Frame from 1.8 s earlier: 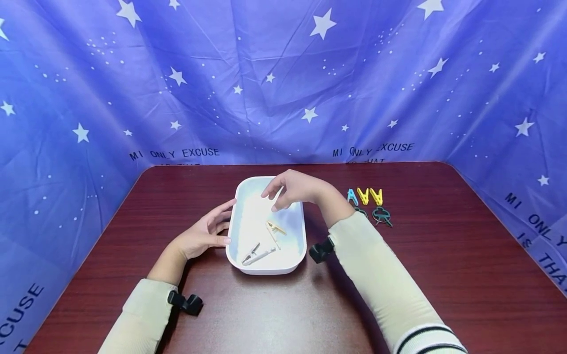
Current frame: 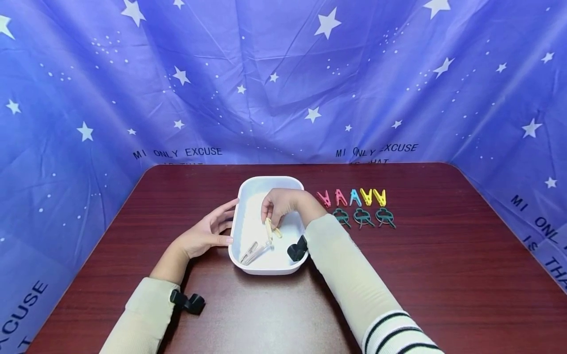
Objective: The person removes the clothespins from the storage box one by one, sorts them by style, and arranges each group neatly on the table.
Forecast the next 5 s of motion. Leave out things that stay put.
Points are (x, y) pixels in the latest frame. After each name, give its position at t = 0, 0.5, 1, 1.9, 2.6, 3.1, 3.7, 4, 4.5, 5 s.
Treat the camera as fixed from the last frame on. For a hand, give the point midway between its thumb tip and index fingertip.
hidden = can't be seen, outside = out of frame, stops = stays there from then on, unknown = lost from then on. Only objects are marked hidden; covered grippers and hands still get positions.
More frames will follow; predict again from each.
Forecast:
cream plastic clothespin: (272, 230) (270, 224) (270, 215) (291, 211) (313, 215) (336, 222) (353, 232) (361, 235) (367, 241) (367, 245)
right hand: (273, 227) (271, 218) (272, 208) (292, 204) (316, 208) (337, 215) (355, 224) (363, 227) (371, 235) (369, 239)

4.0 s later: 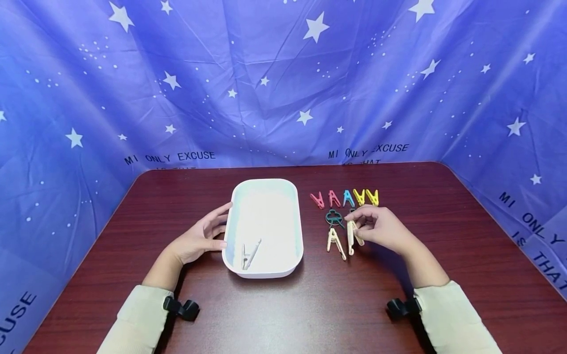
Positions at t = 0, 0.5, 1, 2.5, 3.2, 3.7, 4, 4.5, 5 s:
cream plastic clothespin: (353, 235) (360, 241) stops
right hand: (356, 227) (363, 235) (362, 239) (335, 215) (304, 204) (284, 203) (271, 203) (255, 207) (248, 226)

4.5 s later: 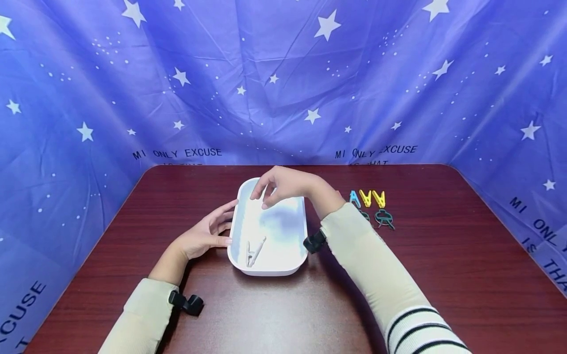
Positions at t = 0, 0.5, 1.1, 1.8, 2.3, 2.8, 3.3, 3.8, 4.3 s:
white plastic clothespin: (253, 254) (253, 254) (253, 254) (252, 250) (257, 247) (256, 238) (257, 227) (270, 219) (284, 211)
right hand: (262, 205) (254, 224) (255, 246) (259, 245) (259, 242) (254, 234) (257, 222) (275, 213) (291, 206)

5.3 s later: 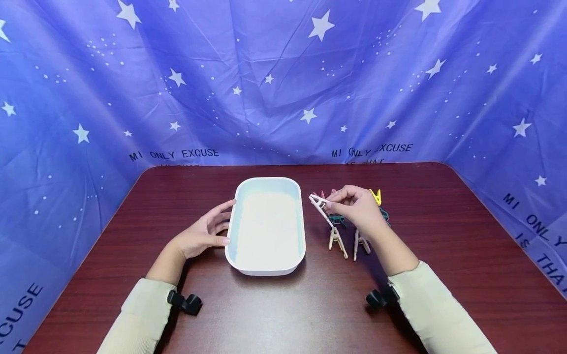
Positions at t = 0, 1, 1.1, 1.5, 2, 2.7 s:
white plastic clothespin: (322, 206) (356, 213) (358, 214) (371, 221) (385, 232) (381, 239)
right hand: (332, 205) (369, 212) (372, 214) (385, 221) (398, 231) (393, 239)

